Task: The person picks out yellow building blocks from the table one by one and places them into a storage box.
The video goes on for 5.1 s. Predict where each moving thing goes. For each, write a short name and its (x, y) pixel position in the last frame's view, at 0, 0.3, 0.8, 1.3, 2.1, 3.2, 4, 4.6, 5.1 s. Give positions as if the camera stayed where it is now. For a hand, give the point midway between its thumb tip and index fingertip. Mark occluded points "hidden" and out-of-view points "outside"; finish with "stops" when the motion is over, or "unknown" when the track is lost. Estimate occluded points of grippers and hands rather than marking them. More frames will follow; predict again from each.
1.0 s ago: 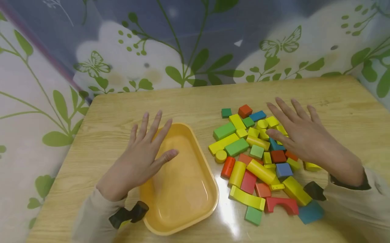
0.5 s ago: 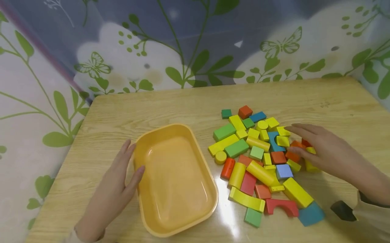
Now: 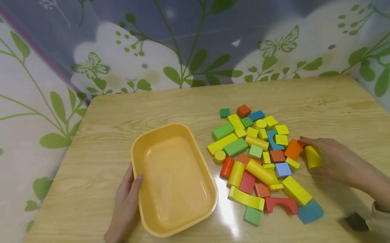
short thick yellow cylinder: (313, 157) (313, 151) (231, 153) (175, 203) (160, 211) stops
thick yellow rectangular block: (297, 191) (297, 191) (297, 191) (297, 191) (297, 191) (297, 190) (299, 176) (184, 201) (179, 219)
right hand: (299, 155) (301, 151) (225, 153) (168, 200) (239, 157) (285, 185) (287, 171) (185, 196) (175, 216)

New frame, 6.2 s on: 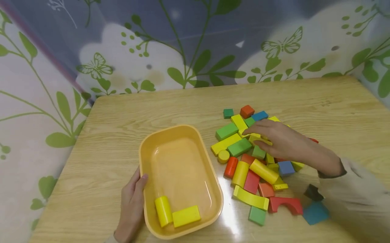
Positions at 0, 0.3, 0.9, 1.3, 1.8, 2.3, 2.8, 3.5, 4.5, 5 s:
flat yellow rectangular block: (239, 123) (240, 124) (239, 124) (214, 131) (194, 181) (203, 204) stops
long yellow rectangular block: (226, 143) (226, 143) (226, 143) (226, 143) (226, 143) (226, 143) (226, 143) (217, 147) (215, 134) (207, 120)
right hand: (245, 139) (238, 126) (235, 125) (209, 132) (194, 185) (198, 194) (192, 174) (223, 143) (217, 133) (207, 125)

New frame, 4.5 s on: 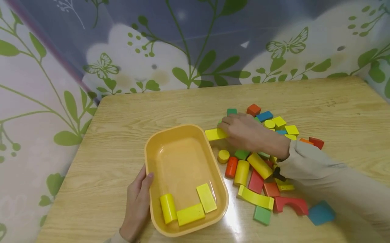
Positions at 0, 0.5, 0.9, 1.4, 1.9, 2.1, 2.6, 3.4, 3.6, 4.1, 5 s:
long yellow rectangular block: (219, 134) (213, 120) (178, 171) (173, 183) (173, 186) (174, 187) (178, 183) stops
right hand: (222, 132) (212, 124) (185, 167) (177, 175) (177, 179) (177, 179) (223, 135) (274, 125) (272, 127) unknown

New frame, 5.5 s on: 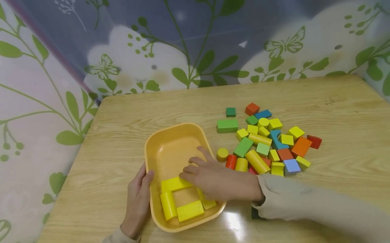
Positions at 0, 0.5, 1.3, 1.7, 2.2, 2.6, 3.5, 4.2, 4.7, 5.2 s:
long thick yellow cylinder: (258, 162) (258, 162) (258, 162) (258, 162) (249, 163) (199, 178) (187, 197) stops
right hand: (191, 177) (170, 191) (229, 138) (260, 156) (246, 158) (201, 175) (193, 176) (195, 180) (175, 187) (178, 188)

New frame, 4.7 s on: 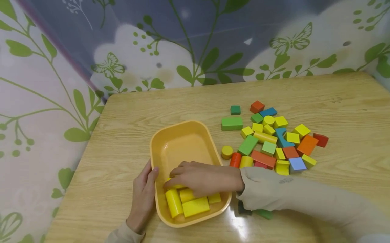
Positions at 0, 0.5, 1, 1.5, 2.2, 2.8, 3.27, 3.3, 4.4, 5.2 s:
flat yellow rectangular block: (215, 198) (215, 198) (215, 198) (212, 191) stops
slim yellow cylinder: (265, 138) (265, 138) (265, 138) (265, 138) (265, 138) (265, 138) (259, 137) (259, 137) (210, 134) (193, 154)
right hand: (179, 184) (182, 185) (192, 172) (203, 170) (201, 170) (197, 163) (250, 131) (251, 132) (206, 136) (195, 154)

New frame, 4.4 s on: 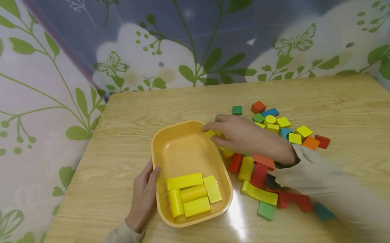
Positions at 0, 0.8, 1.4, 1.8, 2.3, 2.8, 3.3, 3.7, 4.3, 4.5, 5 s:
slim yellow cylinder: (212, 134) (194, 154) (212, 170) (211, 163) (211, 163) (211, 163) (211, 163) (211, 163) (211, 163) (211, 163) hidden
small yellow cube: (304, 132) (304, 132) (304, 132) (304, 132) (304, 132) (303, 132) (305, 136) (272, 135) (222, 133) (200, 147) (193, 167)
right hand: (208, 137) (196, 154) (200, 153) (200, 144) (288, 136) (300, 137) (299, 138) (299, 138) (221, 136) (203, 150) (192, 164)

